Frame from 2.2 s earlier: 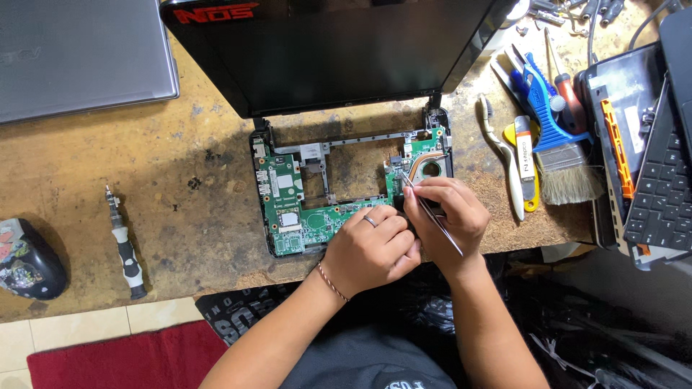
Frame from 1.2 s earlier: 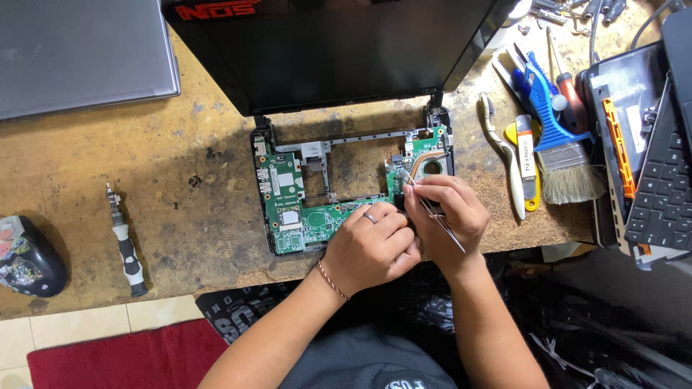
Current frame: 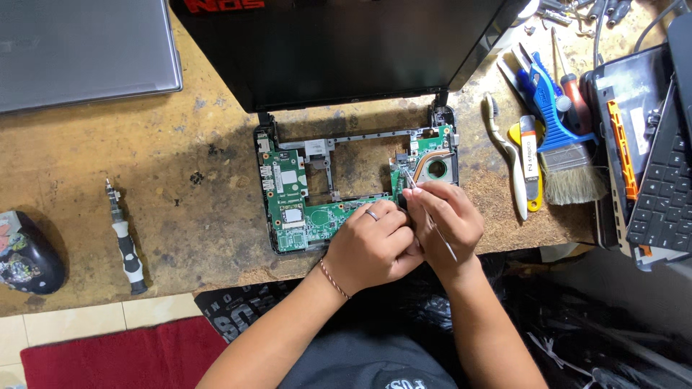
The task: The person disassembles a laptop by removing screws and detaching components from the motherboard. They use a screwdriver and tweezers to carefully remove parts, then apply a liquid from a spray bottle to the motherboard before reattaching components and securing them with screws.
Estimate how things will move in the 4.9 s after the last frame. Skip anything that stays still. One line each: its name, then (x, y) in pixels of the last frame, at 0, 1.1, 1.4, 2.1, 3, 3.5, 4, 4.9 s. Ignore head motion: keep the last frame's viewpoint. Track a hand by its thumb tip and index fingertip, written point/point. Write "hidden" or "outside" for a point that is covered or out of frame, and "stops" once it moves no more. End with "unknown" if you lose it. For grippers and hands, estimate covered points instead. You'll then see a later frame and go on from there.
metal tweezers: (432, 220) (434, 216) (433, 217) (440, 215) (437, 215) (437, 216) (436, 214) (506, 190)
right hand: (409, 189)/(410, 194) (408, 185)/(415, 193) (408, 185)/(415, 193) (416, 181)/(424, 193) (412, 182)/(419, 193) (412, 181)/(419, 191) (413, 181)/(418, 191) (516, 179)/(507, 170)

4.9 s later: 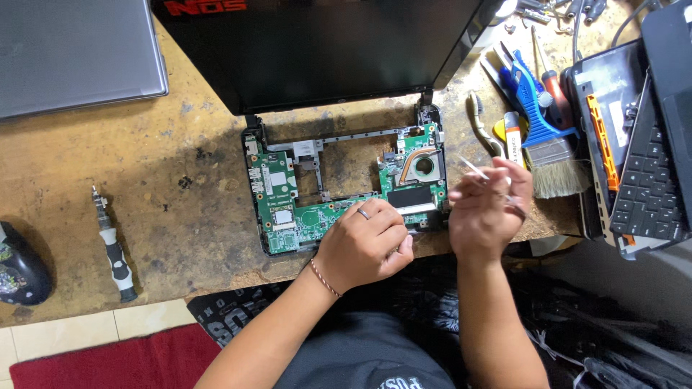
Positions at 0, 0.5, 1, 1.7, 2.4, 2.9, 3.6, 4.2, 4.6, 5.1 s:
metal tweezers: (492, 185) (529, 198) (466, 174) stops
white toothbrush: (492, 144) (492, 144) (492, 144) (443, 171) (439, 155) (442, 158) (444, 161) (447, 153) (447, 160) (436, 166)
left hand: (406, 233)/(399, 238) (414, 244)/(406, 247) (415, 242)/(405, 245) (410, 233)/(405, 229) (406, 231)/(405, 228) (407, 230)/(405, 228) (407, 231)/(407, 225) (408, 229)/(408, 223) (409, 231)/(408, 226) (421, 243)/(411, 240)
right hand: (501, 174)/(493, 165) (520, 174)/(505, 198) (463, 174)/(486, 175) (470, 178)/(467, 169) (457, 157)/(460, 153) (462, 159)/(463, 156) (461, 158)/(463, 158) (462, 157)/(466, 153) (461, 166)/(461, 158) (451, 167)/(449, 163)

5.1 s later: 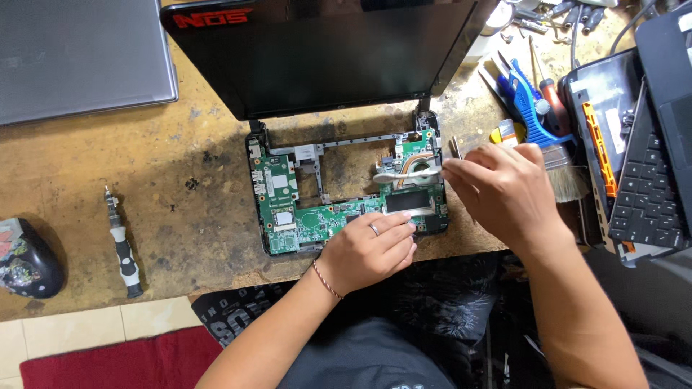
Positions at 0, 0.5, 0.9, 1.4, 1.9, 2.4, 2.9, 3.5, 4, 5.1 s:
white toothbrush: (436, 171) (435, 175) (463, 196) (459, 193) (449, 198) (474, 202) (476, 202) (485, 186) (468, 189) (457, 189)
left hand: (419, 245)/(410, 243) (417, 245)/(407, 243) (414, 245)/(410, 245) (416, 245)/(410, 246) (409, 261)/(412, 249) (408, 259)/(411, 247) stops
right hand: (450, 172)/(448, 168) (444, 178)/(444, 173) (474, 206)/(472, 198) (473, 197)/(475, 195) (456, 205)/(461, 201) (484, 211)/(488, 202) (485, 213)/(488, 204) (497, 195)/(499, 190) (477, 202)/(479, 192) (471, 194)/(474, 190)

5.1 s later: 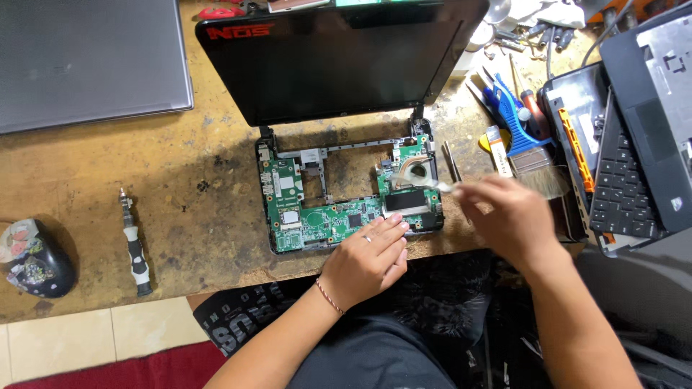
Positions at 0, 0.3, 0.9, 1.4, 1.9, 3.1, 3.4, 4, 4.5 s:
white toothbrush: (450, 189) (460, 169) (469, 147) (422, 207) (419, 208) (506, 62) (515, 54) (428, 192) (413, 205)
left hand: (403, 251)/(408, 239) (403, 251)/(407, 240) (403, 251)/(407, 239) (409, 253)/(405, 244) (408, 251)/(403, 244) (410, 258)/(409, 249) (410, 256)/(408, 247) (407, 252)/(402, 247) (393, 261)/(393, 254)
right hand: (462, 193)/(466, 189) (472, 173)/(474, 170) (480, 153)/(485, 151) (436, 209)/(436, 205) (429, 210)/(434, 208) (522, 92)/(510, 76) (534, 87)/(524, 70) (444, 206)/(435, 190) (433, 217)/(417, 204)

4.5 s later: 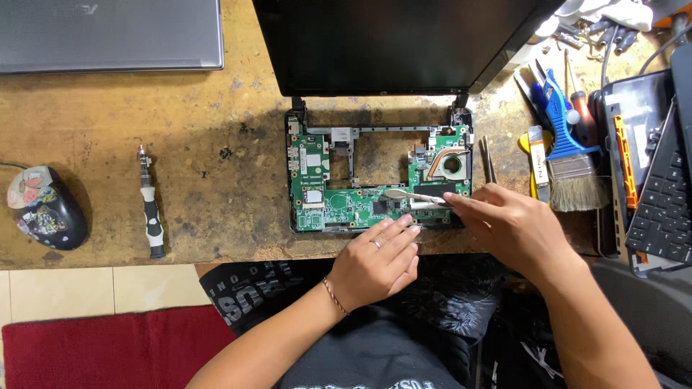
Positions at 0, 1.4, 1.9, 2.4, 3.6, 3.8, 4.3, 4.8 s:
white toothbrush: (441, 200) (445, 195) (431, 185) (434, 186) (429, 204) (426, 197) (421, 196) (416, 202)
left hand: (417, 256)/(416, 248) (412, 256)/(415, 246) (413, 255)/(415, 248) (413, 255)/(415, 247) (386, 267)/(388, 259) (368, 249)/(367, 241) (363, 250)/(363, 242) (360, 249)/(360, 243)
right hand: (460, 215)/(447, 200) (467, 193)/(448, 185) (453, 176)/(433, 175) (453, 178)/(433, 174) (449, 212)/(439, 202) (447, 204)/(431, 193) (441, 200)/(426, 193) (438, 209)/(426, 203)

